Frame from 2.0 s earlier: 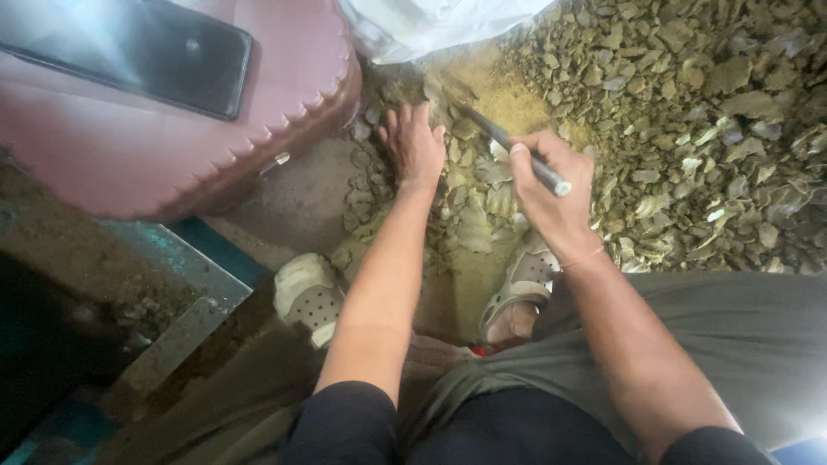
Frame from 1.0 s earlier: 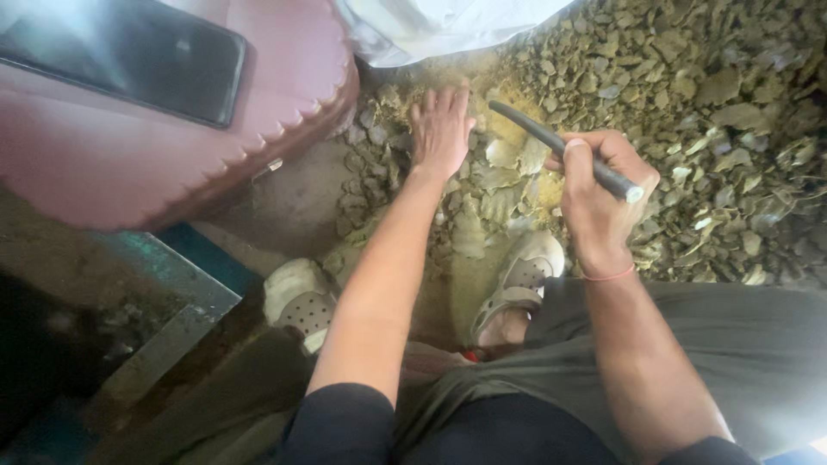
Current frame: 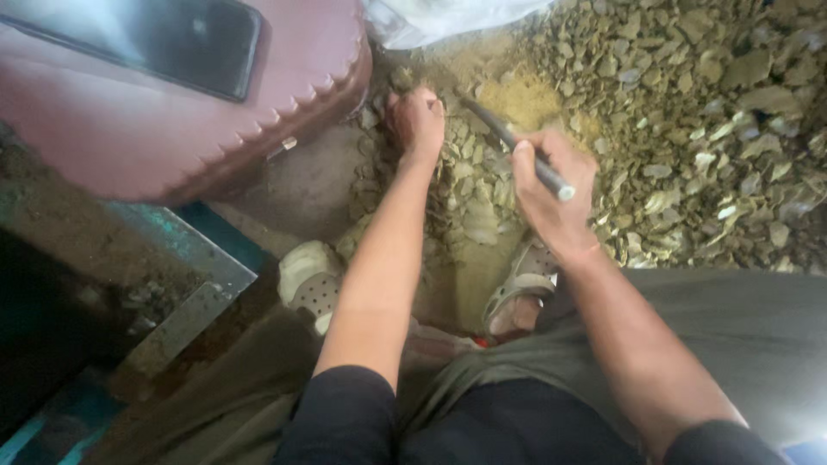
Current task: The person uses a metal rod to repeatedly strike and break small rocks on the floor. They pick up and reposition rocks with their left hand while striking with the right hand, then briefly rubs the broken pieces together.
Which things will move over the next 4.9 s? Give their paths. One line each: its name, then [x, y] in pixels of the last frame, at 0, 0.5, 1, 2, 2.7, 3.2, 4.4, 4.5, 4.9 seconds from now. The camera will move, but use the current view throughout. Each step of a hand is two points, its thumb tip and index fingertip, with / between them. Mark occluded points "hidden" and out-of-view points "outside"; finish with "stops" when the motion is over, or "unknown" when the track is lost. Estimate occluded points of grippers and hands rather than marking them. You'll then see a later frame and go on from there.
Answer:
dark metal rod: [517, 146] [531, 161] [625, 165] [587, 191] [588, 178] [560, 178] [555, 184] [580, 195] [559, 200]
pale gray rock flake: hidden hidden [511, 149] [482, 100] stops
left hand: [438, 103]/[434, 105] [442, 107]/[437, 106] [505, 154]/[503, 134] [487, 156]/[487, 153] [485, 171]/[478, 162] [455, 148]/[478, 108] [466, 146]/[480, 129] [467, 151]/[478, 133] [474, 171]/[473, 155]
right hand: [529, 144]/[525, 142] [535, 155]/[527, 153] [645, 159]/[628, 164] [594, 170]/[580, 179] [589, 160]/[576, 164] [580, 166]/[567, 173] [565, 175]/[555, 185] [579, 178]/[567, 185] [566, 187]/[557, 193]

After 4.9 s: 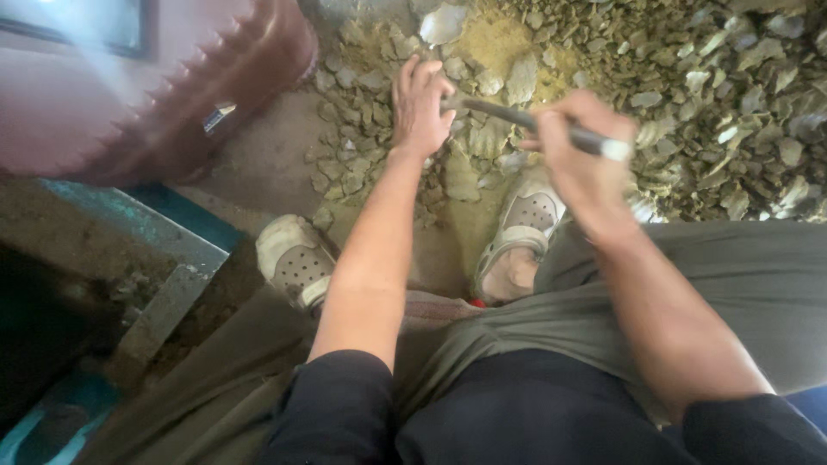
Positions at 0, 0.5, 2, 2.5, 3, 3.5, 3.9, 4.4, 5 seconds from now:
dark metal rod: [538, 124] [534, 117] [569, 50] [574, 90] [560, 105] [541, 60] [527, 65] [542, 66] [573, 80]
left hand: [449, 114]/[445, 95] [447, 120]/[440, 84] [405, 32]/[405, 21] [430, 63]/[414, 23] [439, 64]/[441, 31] [444, 55]/[436, 20] [441, 48]/[430, 21] [454, 51]/[447, 17] [440, 49]/[429, 23]
right hand: [543, 107]/[535, 117] [538, 104]/[526, 114] [580, 52]/[569, 47] [574, 65]/[560, 76] [568, 90]/[556, 93] [553, 65]/[544, 61] [538, 68]/[531, 66] [550, 66]/[542, 62] [581, 73]/[571, 81]

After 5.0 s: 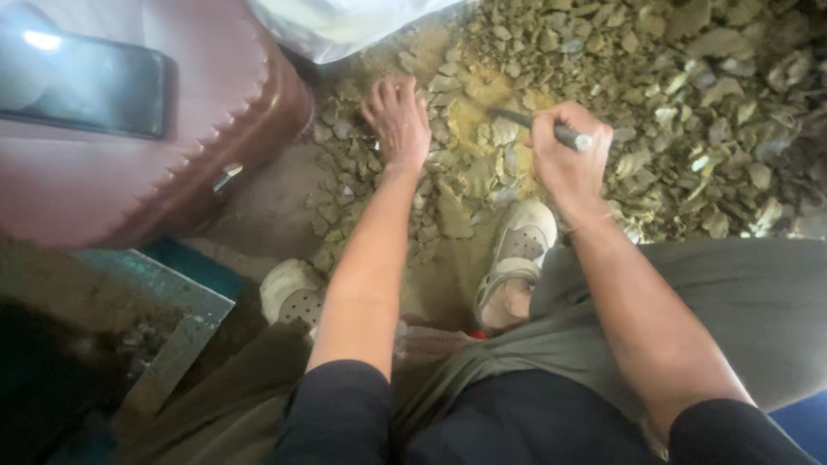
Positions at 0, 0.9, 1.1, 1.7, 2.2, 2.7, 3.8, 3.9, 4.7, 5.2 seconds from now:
dark metal rod: [538, 125] [561, 179] [577, 171] [580, 165] [571, 150] [562, 140] [526, 138] [523, 138] [613, 176] [583, 167]
ridged tan rock flake: hidden hidden hidden hidden hidden hidden hidden hidden [503, 160] [506, 140]
left hand: [422, 104]/[411, 84] [457, 214]/[448, 193] [456, 223]/[447, 199] [451, 231]/[441, 204] [444, 232]/[435, 204] [441, 228]/[432, 201] [418, 190]/[408, 164] [420, 182]/[411, 164] [520, 98]/[529, 92] [522, 181]/[544, 153]
right hand: [544, 119]/[536, 126] [574, 168]/[563, 170] [583, 159]/[573, 164] [580, 158]/[574, 166] [580, 144]/[571, 150] [570, 128]/[562, 134] unknown

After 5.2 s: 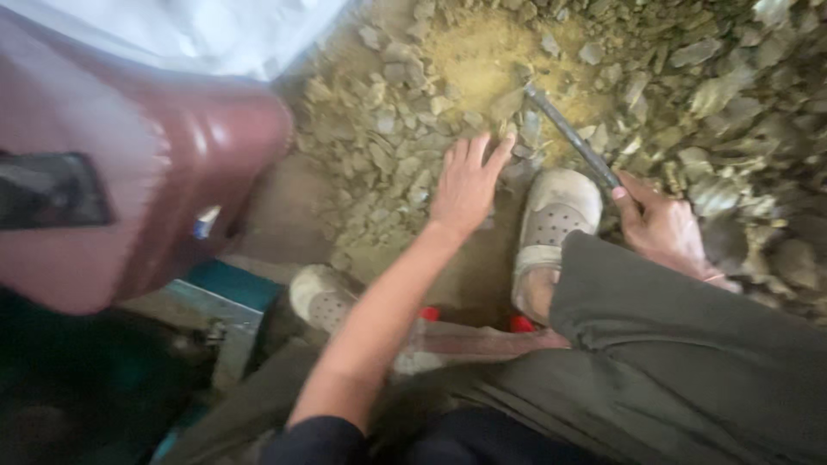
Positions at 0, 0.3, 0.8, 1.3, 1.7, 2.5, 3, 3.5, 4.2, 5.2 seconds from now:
dark metal rod: [575, 139] [596, 105] [582, 125] [564, 114] [532, 105] [535, 122] [531, 131] [556, 131] [593, 136] [593, 135]
ridged tan rock flake: [472, 114] [472, 98] [473, 69] [477, 75] [470, 83] [462, 100] hidden hidden hidden hidden
left hand: [488, 174]/[512, 133] [489, 168]/[499, 153] [463, 84]/[452, 64] [472, 118]/[457, 84] [463, 108]/[449, 96] [463, 117]/[450, 118] [454, 124]/[443, 110] [452, 139]/[454, 154] [500, 161]/[505, 140] [487, 97]/[483, 100]
right hand: [613, 185]/[619, 169] [638, 155]/[644, 136] [629, 166]/[630, 142] [619, 166]/[617, 140] [584, 156]/[583, 128] [587, 174]/[587, 149] [574, 175]/[572, 149] [553, 160]/[559, 142] [646, 187]/[643, 175] [640, 191]/[645, 167]

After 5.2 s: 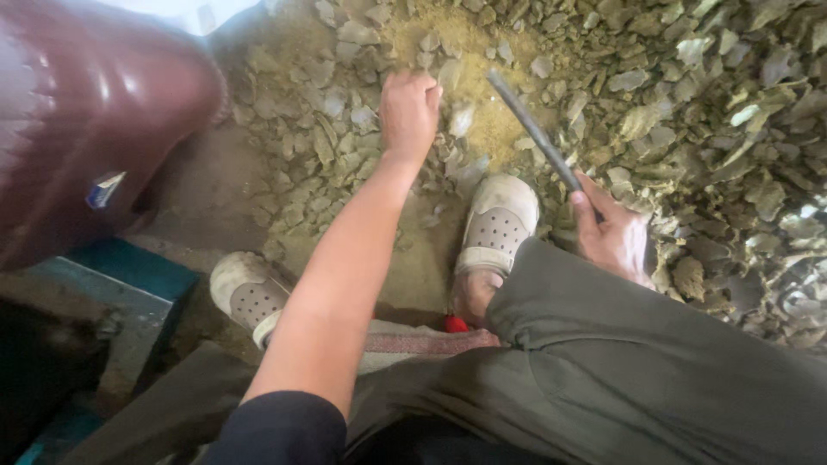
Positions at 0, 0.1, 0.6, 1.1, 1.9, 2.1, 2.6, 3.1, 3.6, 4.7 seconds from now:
dark metal rod: [538, 136] [516, 126] [501, 107] [529, 122] [499, 163] [550, 140] [561, 235] [548, 255] [547, 231] [543, 223]
large flat olive rock flake: hidden hidden hidden [411, 208] [351, 172] [305, 232] outside outside outside outside
left hand: [440, 87]/[435, 89] [435, 90]/[430, 94] [413, 110]/[413, 98] [399, 209]/[396, 184] [332, 202]/[327, 190] [347, 248]/[352, 237] outside/[91, 460] outside outside/[66, 452] outside/[95, 455]
right hand: [577, 194]/[583, 171] [557, 185]/[562, 164] [545, 160]/[545, 140] [562, 181]/[568, 164] [549, 203]/[554, 190] [583, 197]/[591, 188] [607, 274]/[610, 252] [637, 293]/[596, 246] [621, 274]/[597, 230] [603, 241]/[604, 219]

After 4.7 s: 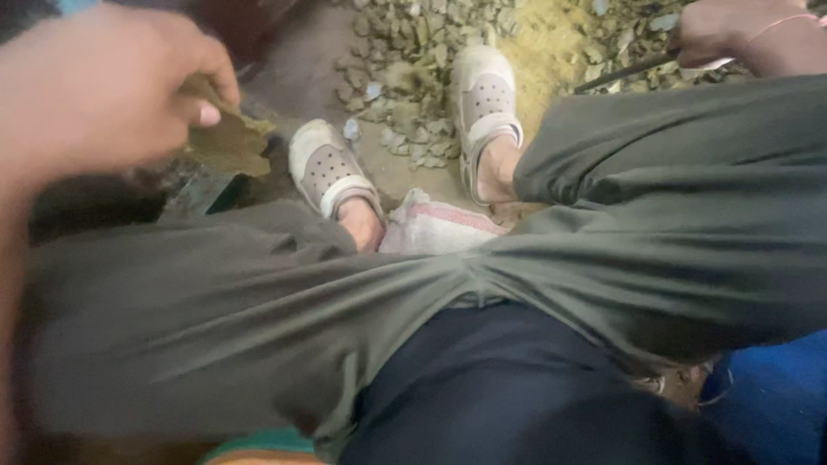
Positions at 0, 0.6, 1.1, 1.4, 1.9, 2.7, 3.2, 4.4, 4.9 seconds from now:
dark metal rod: [629, 71] [631, 67] [572, 16] [569, 11] [564, 16] outside [586, 8] [574, 8] outside
large flat olive rock flake: [230, 139] outside outside [512, 3] [507, 1] [508, 8] [513, 6] [503, 9] hidden
left hand: [210, 120]/[219, 98] outside [510, 20]/[496, 17] [507, 22]/[493, 24] [502, 17]/[493, 21] [503, 9]/[492, 24] [503, 8]/[490, 27] [499, 13]/[491, 24] [554, 15]/[556, 21]
right hand: [696, 72]/[692, 61] [654, 78]/[657, 97] [599, 42]/[601, 51] [602, 40]/[605, 48] [601, 43]/[608, 49] [615, 17]/[624, 19] [626, 29]/[636, 36] [614, 26]/[627, 36] [691, 44]/[705, 44]

